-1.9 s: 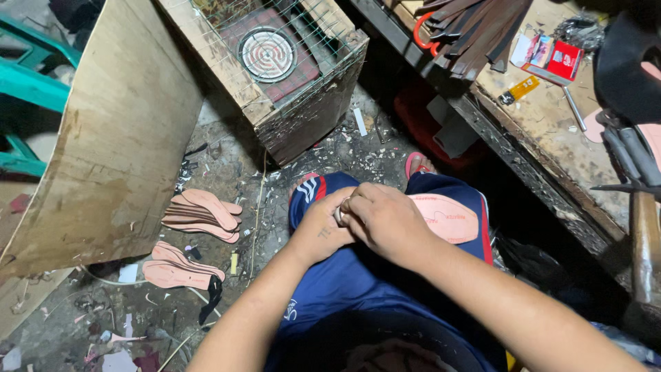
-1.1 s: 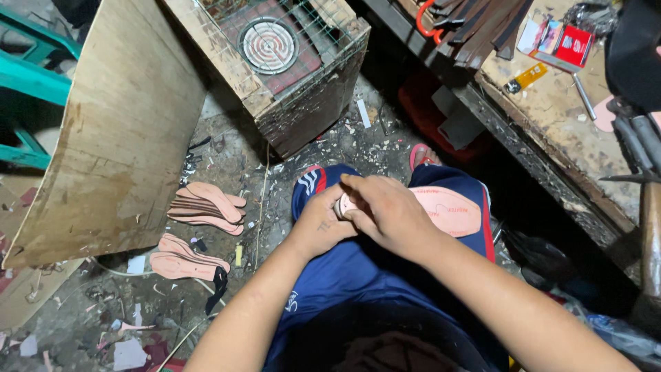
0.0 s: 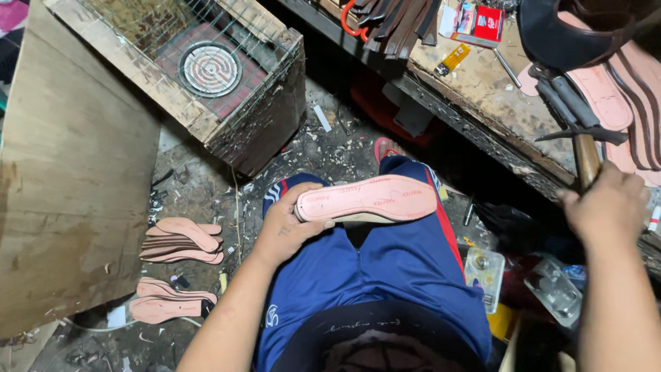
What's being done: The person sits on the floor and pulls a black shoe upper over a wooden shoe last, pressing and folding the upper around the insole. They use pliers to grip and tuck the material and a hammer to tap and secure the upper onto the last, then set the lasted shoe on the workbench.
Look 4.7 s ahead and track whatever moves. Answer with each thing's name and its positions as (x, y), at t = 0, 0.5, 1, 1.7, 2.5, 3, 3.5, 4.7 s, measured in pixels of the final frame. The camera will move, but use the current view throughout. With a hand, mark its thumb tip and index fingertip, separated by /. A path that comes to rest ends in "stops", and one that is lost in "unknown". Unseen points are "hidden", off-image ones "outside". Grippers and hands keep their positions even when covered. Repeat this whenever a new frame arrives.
wooden shoe last with pink insole: (368, 200) (356, 201) (343, 200) (347, 201) (415, 189) (476, 208) (454, 229) (315, 181)
wooden-handled cobbler's hammer: (587, 161) (502, 185) (308, 219) (315, 224) (630, 161) outside outside (612, 172)
left hand: (328, 225)/(322, 189) (319, 225)/(312, 190) (299, 225)/(299, 189) (301, 225)/(301, 190) (409, 223)/(423, 159) (466, 201)/(494, 207) (407, 189)/(473, 218) (267, 155)/(309, 144)
right hand: (561, 192)/(608, 169) (485, 220)/(492, 216) (330, 251)/(328, 212) (330, 255)/(331, 227) (612, 196)/(643, 188) (567, 171)/(566, 143) (494, 185)/(494, 141) (586, 206)/(616, 209)

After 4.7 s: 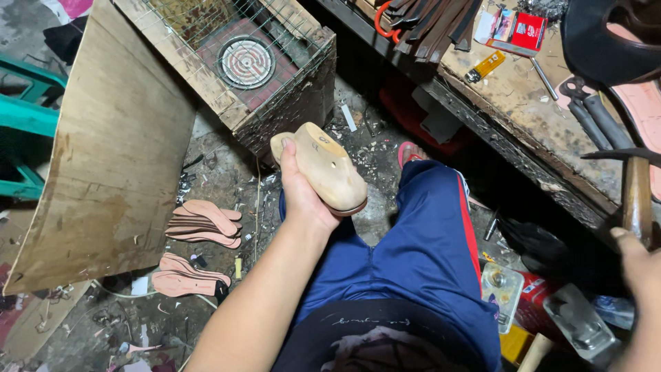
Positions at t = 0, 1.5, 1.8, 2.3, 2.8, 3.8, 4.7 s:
wooden shoe last with pink insole: (324, 172) (383, 201) (380, 203) (386, 199) (352, 201) (402, 245) (430, 188)
wooden-handled cobbler's hammer: (636, 192) (328, 229) (325, 233) (326, 238) (595, 184) (620, 198) (620, 198)
left hand: (282, 142)/(323, 136) (374, 204)/(378, 179) (373, 201)/(375, 172) (373, 202)/(375, 178) (339, 195)/(382, 184) (359, 194)/(434, 217) (431, 215)/(442, 158)
right hand: (606, 226)/(640, 233) (349, 253)/(341, 249) (345, 258)/(340, 252) (342, 262)/(338, 257) (572, 220)/(616, 203) (452, 203)/(442, 172) (473, 216)/(475, 198)

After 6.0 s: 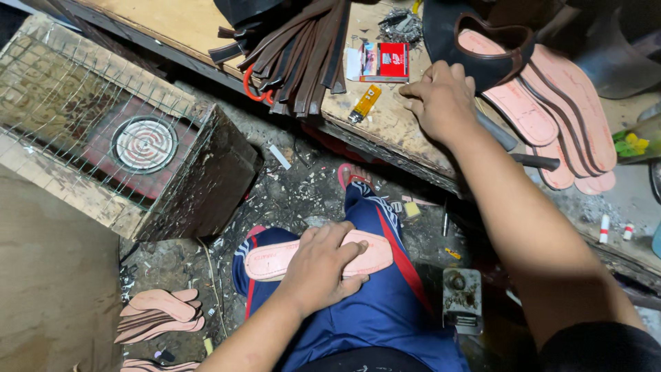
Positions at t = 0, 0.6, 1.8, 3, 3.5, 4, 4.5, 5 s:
wooden shoe last with pink insole: (318, 256) (310, 270) (314, 291) (315, 292) (313, 294) (310, 294) (308, 296) (306, 312)
wooden-handled cobbler's hammer: (539, 162) (539, 162) (539, 162) (413, 289) (413, 286) (403, 292) (413, 285) (545, 218)
left hand: (362, 283)/(362, 249) (352, 293)/(348, 262) (355, 289)/(352, 285) (358, 293)/(352, 289) (358, 319)/(352, 280) (355, 316)/(351, 268) (352, 319)/(347, 270) (328, 324)/(321, 277)
right hand: (407, 107)/(403, 93) (369, 257)/(370, 250) (389, 293)/(384, 280) (412, 345)/(416, 319) (412, 337)/(418, 314) (401, 340)/(409, 319) (405, 339)/(414, 321) (537, 290)/(568, 278)

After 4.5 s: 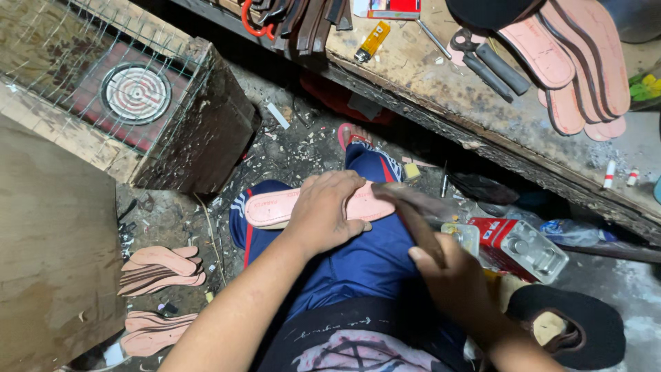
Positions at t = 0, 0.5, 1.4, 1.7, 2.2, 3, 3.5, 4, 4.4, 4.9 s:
wooden shoe last with pink insole: (320, 205) (326, 200) (272, 338) (251, 310) (351, 176) (428, 58) (417, 65) stops
wooden-handled cobbler's hammer: (417, 223) (560, 155) (549, 154) stops
left hand: (364, 229)/(360, 180) (344, 220)/(337, 176) outside/(120, 363) outside/(122, 297) (187, 281)/(200, 215) outside (99, 359)/(96, 331) (110, 355)/(112, 325) (104, 361)/(107, 329) (112, 359)/(117, 324)
right hand: (415, 254)/(424, 239) (552, 203)/(587, 186) outside/(292, 356) outside/(267, 316) (372, 270)/(376, 211) (420, 107)/(441, 77) (394, 299)/(476, 206) outside outside outside/(279, 312)

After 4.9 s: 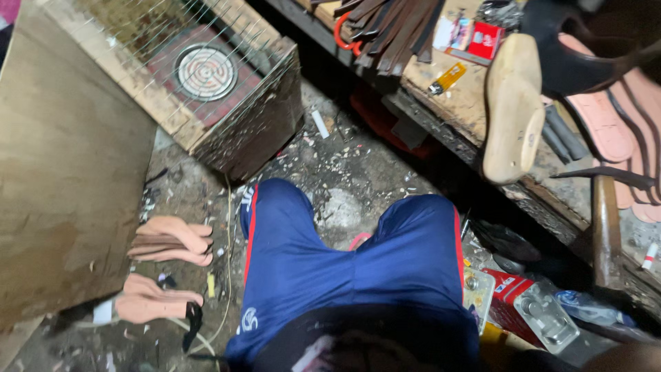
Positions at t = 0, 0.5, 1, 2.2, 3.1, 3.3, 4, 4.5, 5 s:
wooden shoe last with pink insole: (513, 107) (513, 107) (513, 107) (310, 172) (105, 132) (125, 76) (147, 64) (146, 48) (143, 61)
left hand: (198, 302)/(209, 271) (188, 325)/(202, 291) (173, 322)/(174, 279) (361, 270)/(312, 197) (52, 122)/(62, 104) (63, 82)/(73, 68) (93, 64)/(104, 61) (81, 24)/(98, 19) (97, 64)/(110, 62)
right hand: (512, 321)/(596, 258) (523, 351)/(590, 304) (592, 195)/outside (345, 248)/(332, 196) (191, 233)/(168, 226) (200, 213)/(187, 216) (203, 196)/(190, 201) (193, 179)/(179, 187) (194, 199)/(181, 197)

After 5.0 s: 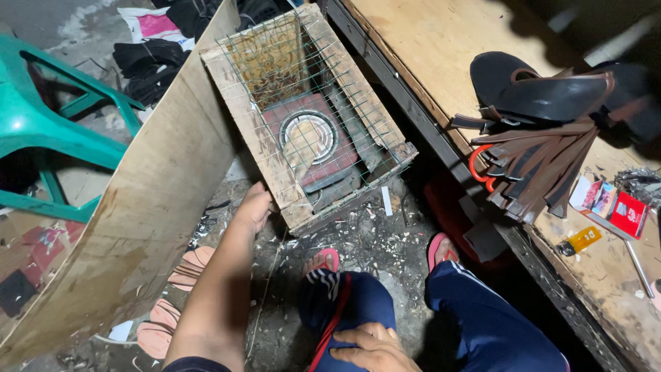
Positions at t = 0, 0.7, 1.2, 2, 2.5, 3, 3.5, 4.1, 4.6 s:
wooden shoe last with pink insole: (295, 153) outside outside outside outside outside outside outside outside
left hand: (286, 181)/(291, 174) outside outside outside outside outside outside outside outside
right hand: (353, 368)/(333, 354) outside outside outside outside outside outside outside outside

